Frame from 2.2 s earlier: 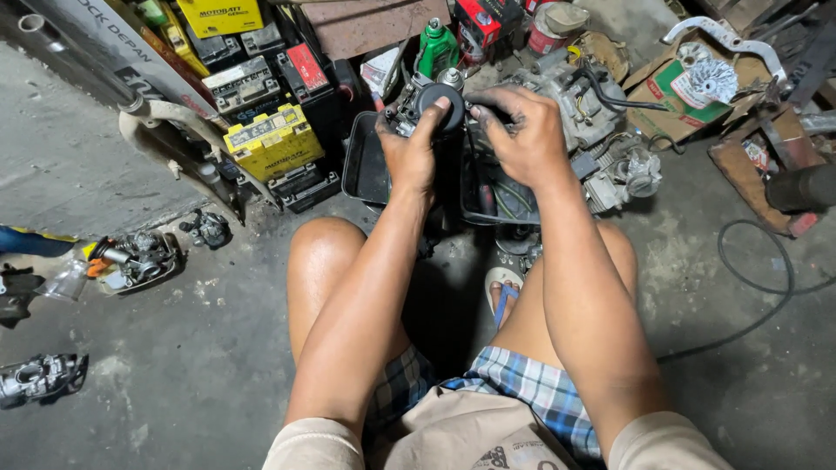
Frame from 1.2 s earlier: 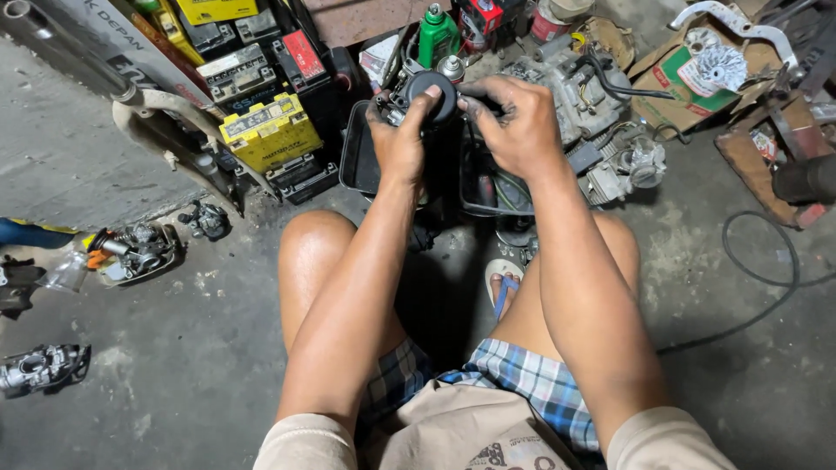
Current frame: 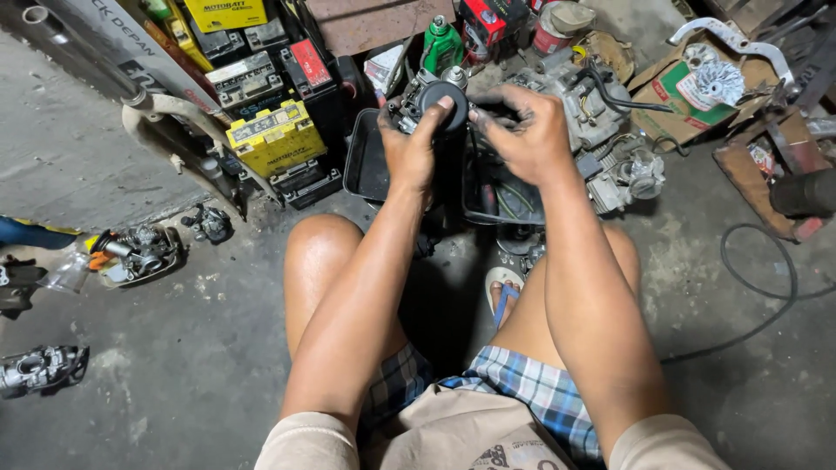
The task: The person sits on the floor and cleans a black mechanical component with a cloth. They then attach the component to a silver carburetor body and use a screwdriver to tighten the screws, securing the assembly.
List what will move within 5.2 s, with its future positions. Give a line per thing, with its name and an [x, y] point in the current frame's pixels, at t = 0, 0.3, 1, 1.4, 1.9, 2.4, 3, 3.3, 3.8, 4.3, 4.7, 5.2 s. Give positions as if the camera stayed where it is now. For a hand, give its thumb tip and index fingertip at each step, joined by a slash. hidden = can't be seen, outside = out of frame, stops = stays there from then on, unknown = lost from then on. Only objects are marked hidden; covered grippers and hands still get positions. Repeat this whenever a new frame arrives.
silver carburetor with black cap: [427, 106] [427, 104] [425, 106] [418, 106] [413, 105] [402, 107] [389, 108] [389, 107] [388, 109] [382, 110] [377, 105] [377, 100]
screwdriver with black and red handle: [487, 191] [487, 191] [487, 191] [482, 169] [489, 154] [528, 90] [530, 92] [530, 93] [520, 99] [515, 107] [513, 107] [494, 117]
left hand: [441, 107]/[397, 105] [441, 106]/[400, 102] [437, 108]/[402, 105] [431, 101]/[387, 107] [429, 94]/[382, 104] [421, 101]/[368, 109] [412, 100]/[348, 109] [414, 103]/[347, 110] [420, 107]/[342, 105] [418, 111]/[331, 101] [416, 108]/[324, 99] [418, 101]/[329, 89]
right hand: [479, 120]/[477, 99] [479, 121]/[479, 102] [474, 115]/[478, 92] [483, 179]/[498, 170] [481, 160]/[502, 159] [565, 81]/[589, 66] [565, 80]/[594, 64] [561, 83]/[591, 65] [552, 103]/[566, 79] [556, 102]/[558, 89] [547, 107]/[559, 83] [528, 92]/[525, 106]

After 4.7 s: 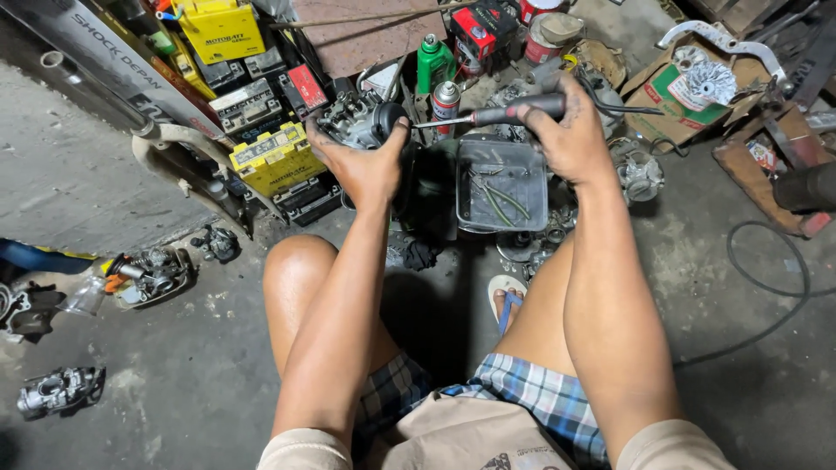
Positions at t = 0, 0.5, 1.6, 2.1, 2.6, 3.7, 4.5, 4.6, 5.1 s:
screwdriver with black and red handle: [491, 116] [475, 127] [498, 107] [495, 117] [490, 115] [497, 114] [497, 113] [497, 114] [487, 123]
left hand: [399, 122]/[311, 119] [400, 115]/[315, 109] [393, 117]/[312, 115] [400, 122]/[307, 115] [393, 119]/[295, 113] [402, 119]/[299, 102] [401, 120]/[296, 107] [401, 121]/[297, 108] [397, 121]/[302, 113]
right hand: [525, 114]/[535, 91] [506, 101]/[505, 114] [541, 94]/[546, 89] [534, 117]/[537, 101] [530, 106]/[528, 105] [549, 98]/[535, 113] [542, 108]/[540, 98] [546, 94]/[539, 103] [530, 114]/[523, 116]

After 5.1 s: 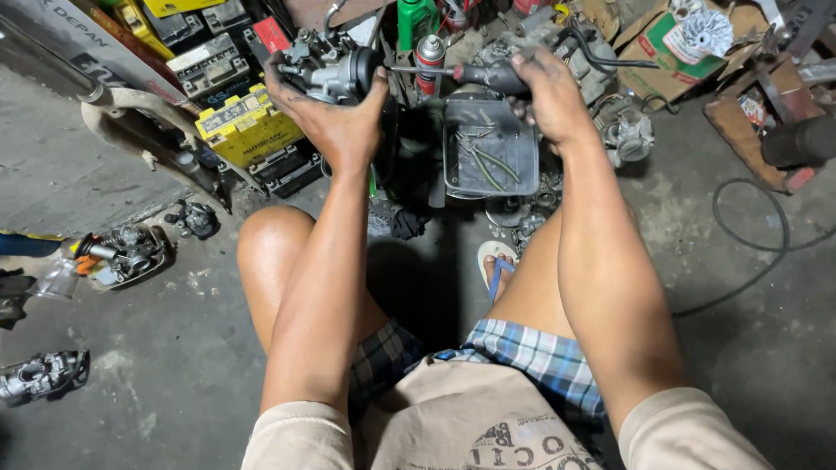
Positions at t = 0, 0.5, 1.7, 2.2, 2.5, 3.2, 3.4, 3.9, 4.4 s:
left hand: [377, 73]/[271, 63] [377, 75]/[273, 62] [376, 78]/[271, 68] [374, 77]/[267, 69] [378, 76]/[270, 68] [382, 74]/[260, 55] stops
right hand: [519, 63]/[512, 65] [510, 67]/[510, 73] [513, 62]/[503, 84] [508, 81]/[514, 66] [513, 80]/[523, 56] [516, 60]/[517, 56] [529, 44]/[516, 69] [513, 60]/[514, 58] [515, 53]/[513, 69]

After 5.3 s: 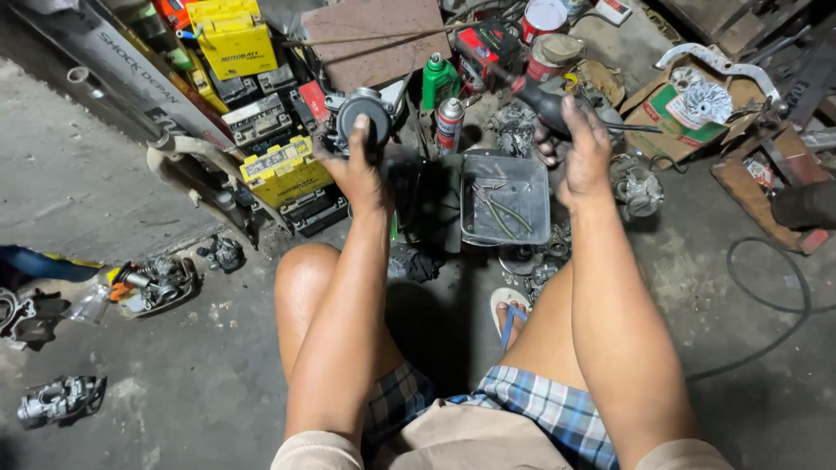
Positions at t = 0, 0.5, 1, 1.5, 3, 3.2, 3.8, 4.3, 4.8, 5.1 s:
silver carburetor with black cap: [358, 120] [397, 128] [416, 133] [422, 134] [434, 109] [429, 108] [441, 99] [424, 107] stops
screwdriver with black and red handle: [526, 90] [489, 131] [487, 129] [494, 125] [525, 114] [522, 116] [513, 111] [488, 121] stops
left hand: [358, 115]/[319, 125] [358, 114]/[375, 113] [356, 102]/[412, 107] [345, 107]/[416, 133] [379, 118]/[399, 111] [373, 119]/[393, 109] [385, 129]/[384, 103] [389, 123]/[385, 100] [378, 123]/[375, 99] [380, 124]/[375, 100]
right hand: [573, 94]/[559, 109] [469, 153]/[479, 136] [447, 145]/[459, 124] [463, 131]/[462, 126] [477, 128]/[490, 105] [471, 135]/[488, 108] [481, 128]/[486, 129] [474, 124]/[463, 129] [485, 120]/[460, 121] [481, 124]/[461, 128]

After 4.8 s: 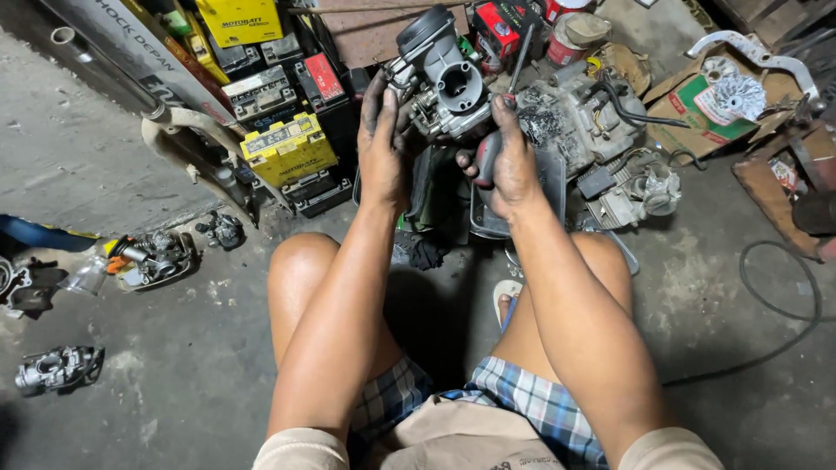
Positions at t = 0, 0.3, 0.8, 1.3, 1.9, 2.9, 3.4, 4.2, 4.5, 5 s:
silver carburetor with black cap: [441, 81] [444, 83] [461, 79] [445, 90] [461, 87] [439, 107] [415, 110] [438, 100] [433, 103] [434, 108]
screwdriver with black and red handle: [506, 108] [506, 110] [515, 107] [509, 112] [502, 112] [480, 122] [473, 131] [502, 118] [524, 116] [513, 162]
left hand: [387, 101]/[385, 74] [389, 102]/[385, 74] [393, 102]/[393, 75] [363, 85]/[403, 98] [411, 112]/[406, 92] [399, 107]/[413, 91] [390, 111]/[402, 102] [430, 110]/[436, 98] [418, 108]/[426, 95] [411, 108]/[427, 98]
right hand: [503, 104]/[475, 102] [499, 108]/[476, 110] [517, 104]/[485, 101] [506, 113]/[480, 116] [521, 101]/[479, 113] [490, 113]/[452, 127] [449, 144]/[454, 144] [494, 121]/[487, 136] [510, 123]/[512, 111] [521, 178]/[515, 169]

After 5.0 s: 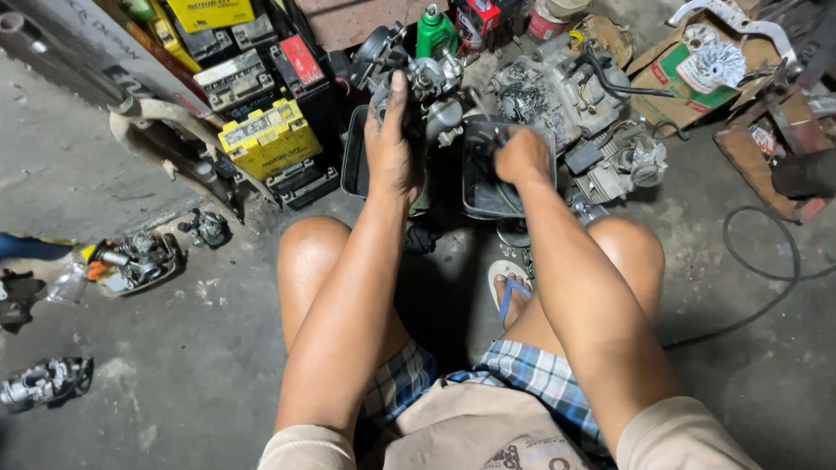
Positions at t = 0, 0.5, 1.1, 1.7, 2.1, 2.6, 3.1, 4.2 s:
silver carburetor with black cap: [418, 85] [418, 88] [408, 84] [397, 85] [397, 86] [395, 86] [418, 92] [423, 96]
screwdriver with black and red handle: [499, 140] [492, 145] [494, 148] [495, 148] [498, 144] [517, 119] [523, 110] [509, 112]
left hand: [395, 85]/[410, 74] [384, 67]/[399, 69] [365, 69]/[395, 75] [358, 65]/[387, 76] [352, 65]/[381, 77] [355, 66]/[380, 71] [390, 77]/[402, 78] [397, 82]/[401, 81]
right hand: [509, 155]/[501, 146] [502, 179]/[501, 157] [500, 177]/[504, 165] [501, 172]/[505, 168] [501, 163]/[506, 162] [502, 130]/[511, 128] [480, 111]/[488, 96] [469, 113]/[474, 98]

